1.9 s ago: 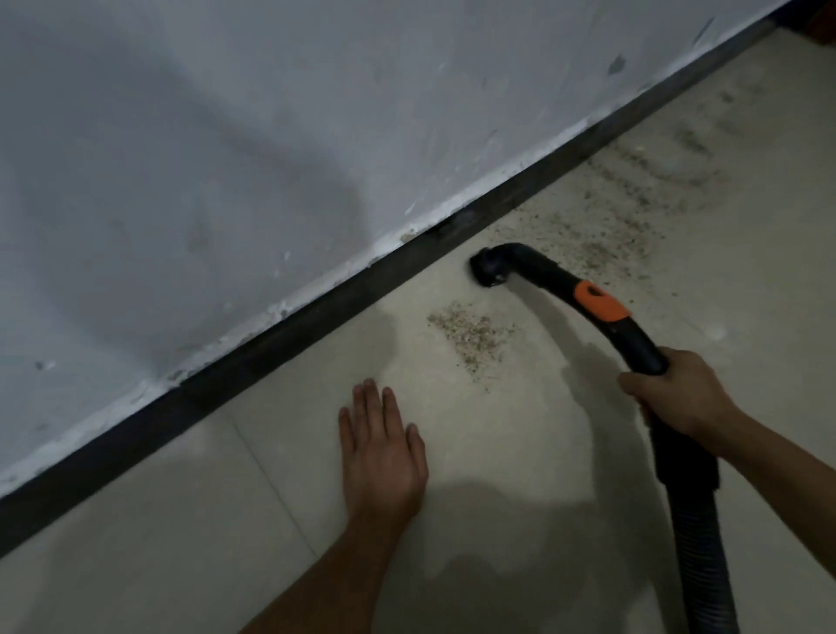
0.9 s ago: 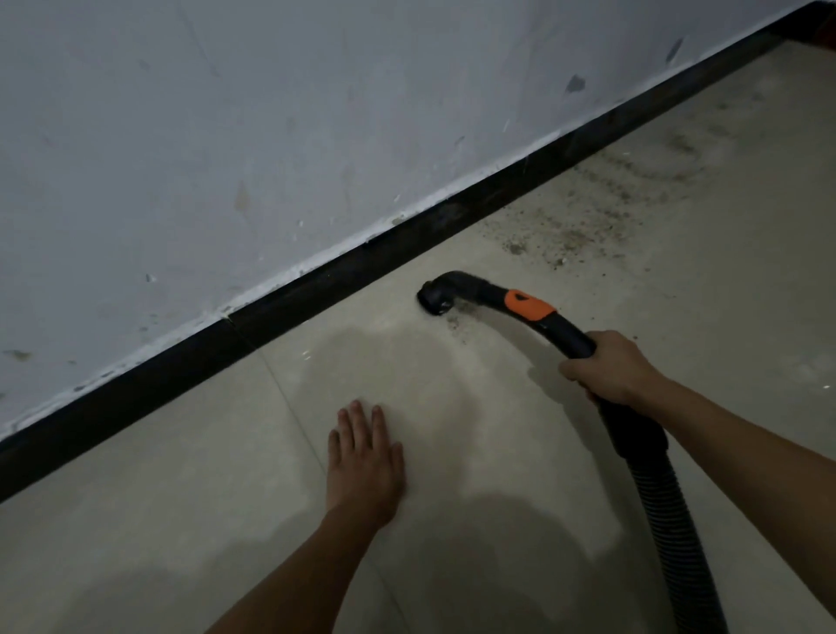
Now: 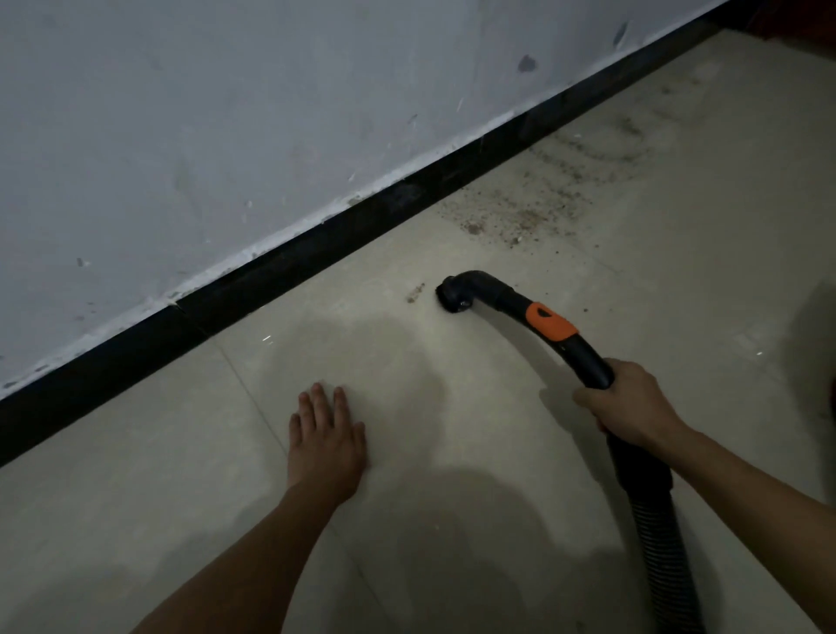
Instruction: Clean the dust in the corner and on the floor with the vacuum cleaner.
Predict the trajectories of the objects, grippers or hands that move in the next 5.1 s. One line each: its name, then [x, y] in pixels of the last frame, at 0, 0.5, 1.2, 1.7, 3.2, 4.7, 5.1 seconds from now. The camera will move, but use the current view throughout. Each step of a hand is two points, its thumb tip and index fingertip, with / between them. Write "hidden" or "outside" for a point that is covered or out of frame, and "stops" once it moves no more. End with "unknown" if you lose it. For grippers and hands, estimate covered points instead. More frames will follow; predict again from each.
black vacuum hose with orange-trimmed handle and nozzle: [551, 323] [504, 307] [612, 366] [667, 356] [572, 193] [568, 216] [543, 186]
left hand: [359, 417]/[333, 384] [360, 418]/[334, 384] [423, 343]/[403, 319] [439, 316]/[416, 294] stops
right hand: [578, 395]/[585, 386] [533, 372]/[541, 362] [632, 446]/[637, 440] [663, 435]/[671, 425] [574, 244]/[583, 242] [588, 268]/[594, 260] [546, 238]/[556, 236]

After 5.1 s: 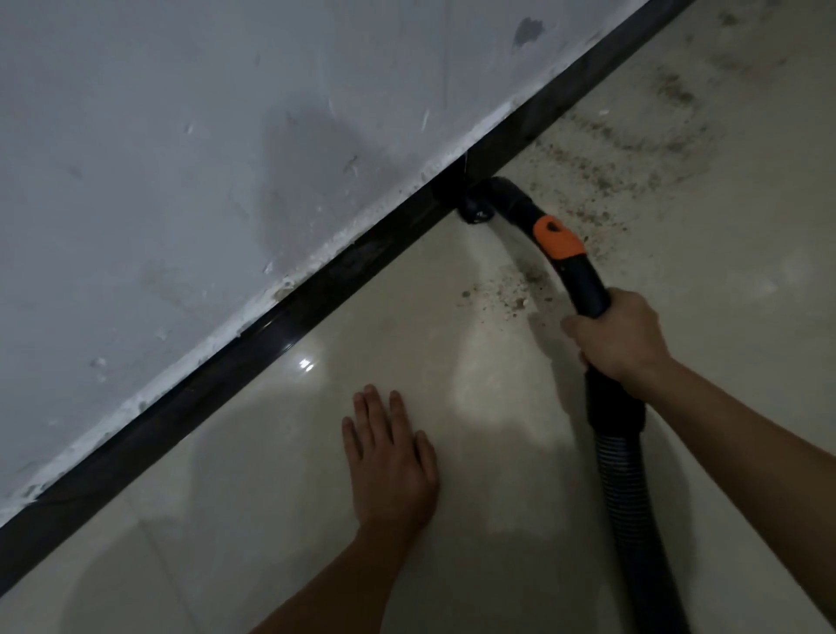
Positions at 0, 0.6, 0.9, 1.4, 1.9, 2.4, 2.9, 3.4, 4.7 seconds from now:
black vacuum hose with orange-trimmed handle and nozzle: [559, 239] [696, 304] [745, 383] [641, 400] [652, 316] [577, 328] [831, 471] outside [709, 148]
left hand: [418, 435]/[391, 399] [417, 433]/[388, 397] [418, 433]/[388, 394] [417, 434]/[389, 393] [417, 434]/[389, 396] [416, 432]/[388, 395] [460, 389]/[430, 351] [492, 331]/[448, 308] [492, 334]/[449, 323]
right hand: [565, 321]/[579, 313] [734, 403]/[753, 400] [774, 499]/[786, 492] [689, 507]/[704, 499] [672, 411]/[688, 403] [613, 418]/[623, 405] [833, 595]/outside outside [737, 223]/[749, 208]

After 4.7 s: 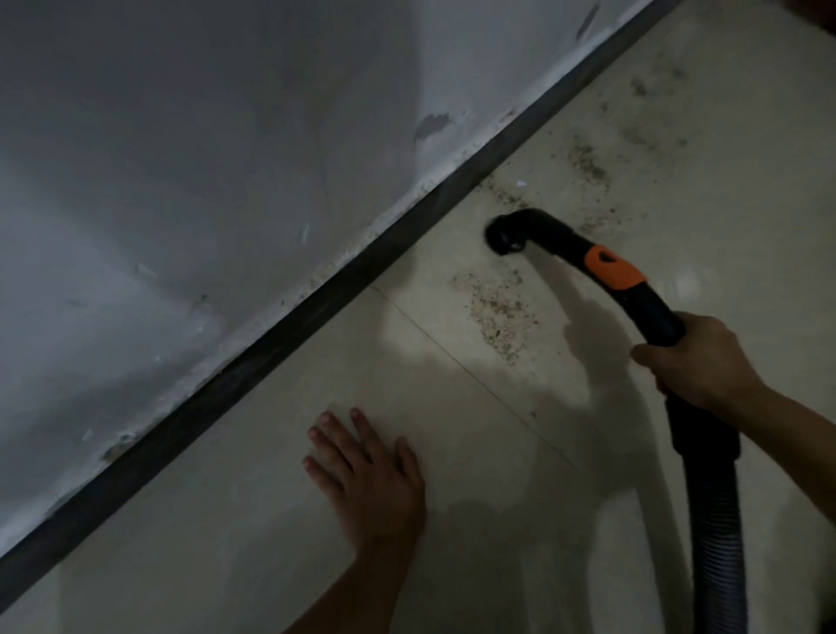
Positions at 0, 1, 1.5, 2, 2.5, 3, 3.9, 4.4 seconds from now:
black vacuum hose with orange-trimmed handle and nozzle: [614, 269] [659, 363] [705, 382] [648, 413] [688, 509] outside [601, 340] [629, 332]
left hand: [398, 447]/[353, 426] [458, 483]/[409, 434] [461, 491]/[412, 437] [458, 487]/[414, 436] [458, 466]/[419, 428] [497, 437]/[471, 392] [443, 374]/[412, 337] [443, 309]/[416, 282]
right hand: [636, 354]/[648, 338] [681, 451]/[688, 441] [725, 474]/[736, 462] [689, 507]/[693, 489] [736, 619]/[742, 602] outside [617, 421]/[629, 413] [661, 414]/[670, 403]

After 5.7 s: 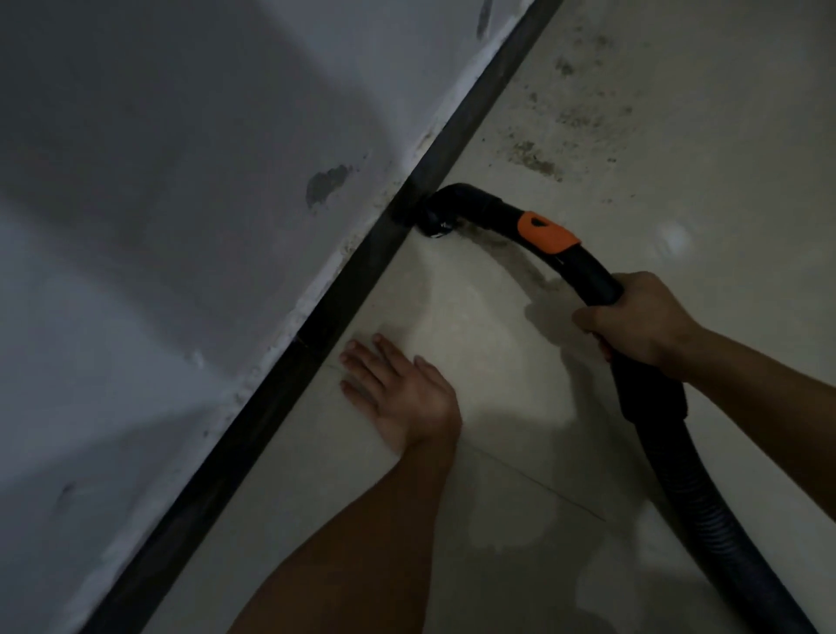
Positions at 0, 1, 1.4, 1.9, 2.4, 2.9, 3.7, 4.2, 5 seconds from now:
black vacuum hose with orange-trimmed handle and nozzle: [547, 234] [801, 380] [758, 317] [703, 298] [693, 252] [600, 261] [681, 327] [835, 469] [754, 127]
left hand: [417, 364]/[380, 351] [423, 348]/[374, 332] [426, 351]/[376, 336] [427, 351]/[377, 339] [425, 349]/[379, 339] [426, 348]/[381, 338] [424, 344]/[376, 330] [474, 346]/[451, 328] [503, 273]/[457, 263]
right hand: [577, 320]/[589, 316] [824, 504]/outside [772, 428]/[787, 427] [735, 398]/[743, 389] [711, 345]/[723, 341] [638, 338]/[643, 316] [745, 425]/[743, 404] outside [752, 208]/[762, 209]

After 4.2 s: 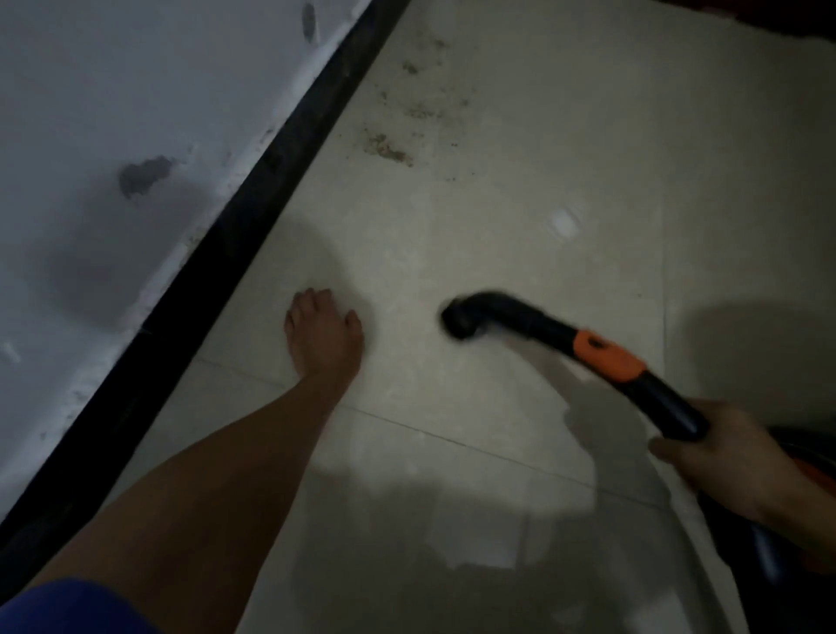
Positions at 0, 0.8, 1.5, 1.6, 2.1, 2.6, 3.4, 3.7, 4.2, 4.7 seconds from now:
black vacuum hose with orange-trimmed handle and nozzle: [609, 357] [544, 108] [434, 110] [456, 88] [490, 63] [509, 81] [566, 102] [553, 114] [588, 137] [602, 155]
left hand: [344, 318]/[323, 305] [368, 250]/[326, 248] [367, 245]/[329, 249] [367, 247]/[329, 250] [369, 248]/[332, 255] [384, 195]/[332, 186] [370, 209]/[337, 189] [381, 217]/[353, 209] [382, 226]/[360, 216] [397, 213]/[376, 191]
right hand: [654, 453]/[660, 444] [553, 172]/[561, 173] [475, 161]/[480, 154] [490, 142]/[498, 139] [529, 116]/[540, 114] [557, 129]/[564, 117] [600, 160]/[606, 150] [576, 173]/[584, 168] [622, 190]/[625, 179] [632, 214]/[636, 206]

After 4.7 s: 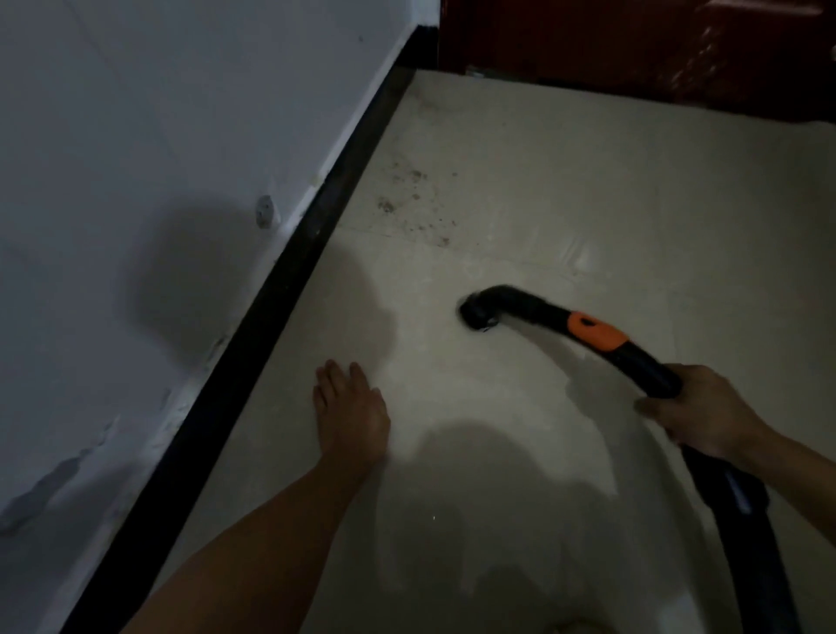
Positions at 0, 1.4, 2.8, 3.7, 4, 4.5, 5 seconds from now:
black vacuum hose with orange-trimmed handle and nozzle: [597, 332] [433, 185] [456, 187] [545, 197] [565, 214] [622, 244] [547, 171]
left hand: [371, 391]/[348, 363] [375, 325]/[346, 315] [383, 321]/[347, 300] [383, 317]/[348, 301] [384, 318]/[350, 303] [386, 312]/[356, 300] [414, 260]/[387, 243]
right hand: [641, 409]/[644, 400] [476, 228]/[478, 221] [500, 228]/[503, 217] [593, 242]/[596, 235] [607, 268]/[611, 260] [666, 302]/[669, 294] [563, 220]/[573, 216]

